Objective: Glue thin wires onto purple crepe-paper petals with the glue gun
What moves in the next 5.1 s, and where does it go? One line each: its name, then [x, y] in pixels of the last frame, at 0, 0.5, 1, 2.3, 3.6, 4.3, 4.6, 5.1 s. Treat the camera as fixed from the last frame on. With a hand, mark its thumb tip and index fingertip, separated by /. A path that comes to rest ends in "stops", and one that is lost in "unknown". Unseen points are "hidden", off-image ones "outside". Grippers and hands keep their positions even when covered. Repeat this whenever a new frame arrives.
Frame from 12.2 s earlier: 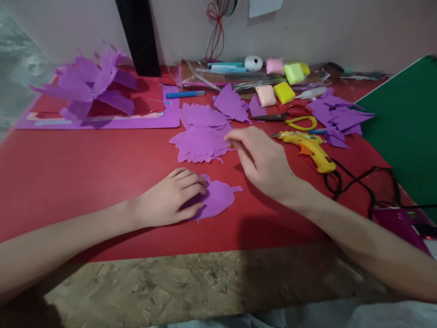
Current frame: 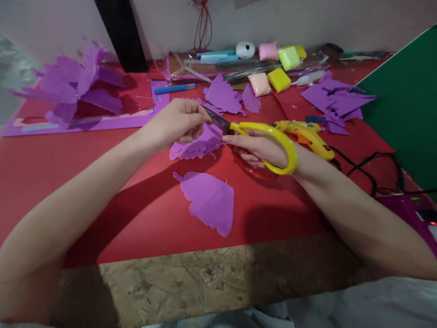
purple crepe-paper petal: [210, 200] [210, 200] [210, 200] [212, 202] [207, 213] [205, 213] [208, 200] [212, 190]
thin silver wire: [211, 119] [215, 121] [219, 130] [220, 167] [220, 182] [212, 194] [217, 188] [236, 176]
scissors with red and yellow handles: [232, 128] [299, 77] [308, 108] [301, 111] stops
left hand: [200, 121]/[208, 125] [203, 120]/[210, 127] [207, 129]/[213, 133] [198, 185]/[204, 175] [198, 184]/[205, 196] [197, 193]/[202, 210] [204, 193]/[202, 201] [201, 193]/[200, 197]
right hand: [212, 141]/[233, 146] [282, 102]/[292, 102] [309, 104]/[304, 106] [242, 169]/[230, 173] [237, 180]/[225, 185] [226, 199]/[213, 195] [229, 200]/[213, 187] [250, 196]/[232, 192]

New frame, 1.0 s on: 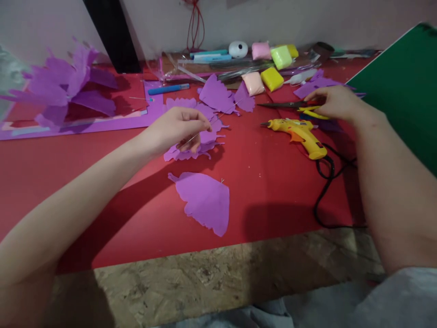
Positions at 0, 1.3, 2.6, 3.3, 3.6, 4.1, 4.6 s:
purple crepe-paper petal: [206, 200] [207, 202] [201, 213] [200, 214] [203, 200] [206, 190] [205, 191]
thin silver wire: [212, 130] [215, 167] [215, 182] [207, 194] [212, 187] [230, 175] [212, 183]
left hand: [200, 129]/[206, 133] [192, 185]/[199, 175] [192, 185]/[201, 197] [192, 194]/[197, 211] [198, 193]/[196, 202] [195, 194]/[195, 197] [196, 198]/[193, 199]
right hand: [302, 102]/[297, 105] [236, 168]/[225, 173] [231, 180]/[220, 184] [221, 199]/[208, 195] [224, 199]/[208, 187] [244, 195]/[226, 191] [219, 197]/[213, 198]

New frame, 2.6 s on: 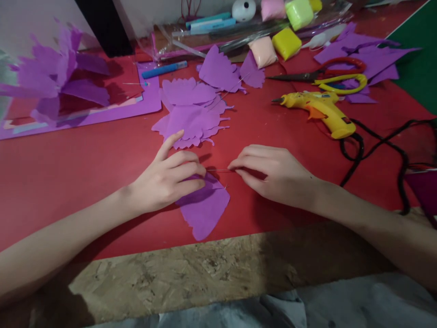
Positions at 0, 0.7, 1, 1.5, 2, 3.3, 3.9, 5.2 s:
purple crepe-paper petal: [204, 205] [203, 205] [205, 190] [207, 180] [207, 180] [207, 182] stops
thin silver wire: [218, 170] [211, 183] [216, 177] [235, 162] [215, 172] [218, 182] [218, 185] [214, 183]
left hand: [193, 175]/[204, 187] [193, 184]/[201, 202] [199, 183]/[199, 193] [196, 184]/[197, 188] [197, 188]/[195, 189] [197, 188]/[200, 189] stops
right hand: [237, 167]/[225, 173] [226, 189]/[212, 185] [229, 189]/[212, 176] [252, 184]/[232, 180] [223, 186]/[217, 188] [216, 212]/[204, 159] [216, 197]/[203, 168] [217, 205]/[202, 161]

